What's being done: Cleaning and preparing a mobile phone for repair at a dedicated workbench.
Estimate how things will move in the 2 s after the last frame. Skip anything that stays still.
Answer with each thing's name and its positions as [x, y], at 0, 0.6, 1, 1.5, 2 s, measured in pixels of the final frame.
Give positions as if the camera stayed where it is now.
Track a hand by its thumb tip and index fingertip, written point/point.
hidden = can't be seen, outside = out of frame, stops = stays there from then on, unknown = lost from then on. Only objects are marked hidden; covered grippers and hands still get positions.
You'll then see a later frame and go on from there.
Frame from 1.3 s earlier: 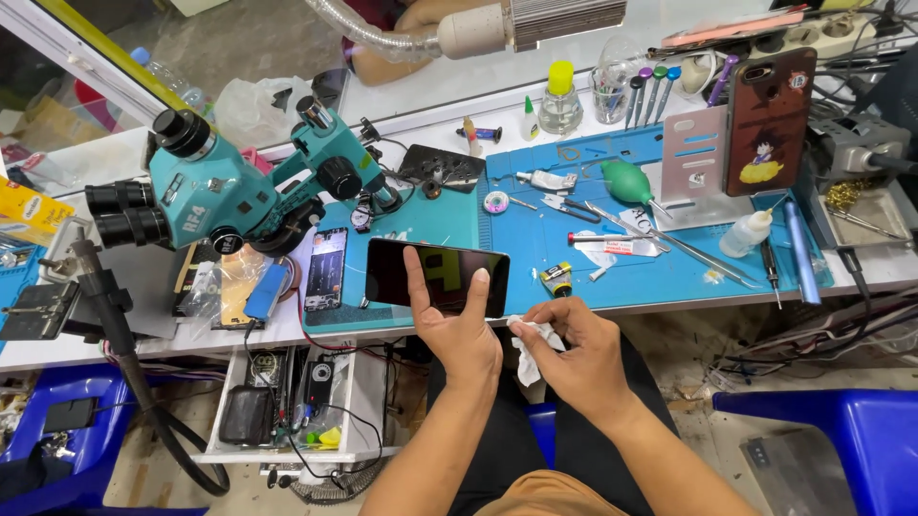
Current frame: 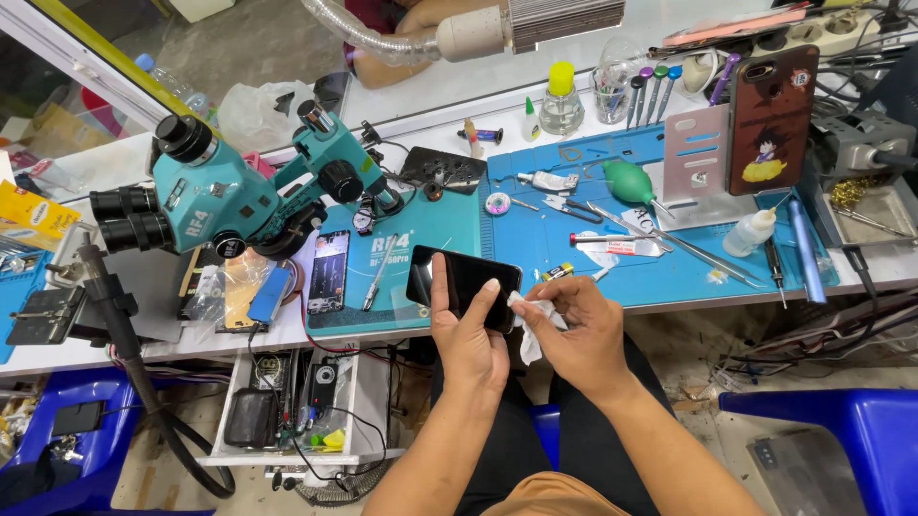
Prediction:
black smartphone: [465, 287] [466, 288] [464, 284] [452, 286] [437, 293]
crumpled white tissue: [534, 333] [535, 321] [619, 258] [650, 248] [650, 248]
left hand: [496, 284]/[436, 257] [502, 284]/[443, 255] [491, 279]/[442, 254] [477, 280]/[428, 255] [463, 289]/[414, 261]
right hand: [518, 303]/[543, 301] [521, 289]/[544, 288] [620, 244]/[618, 244] [691, 243]/[698, 228] [888, 231]/[848, 216]

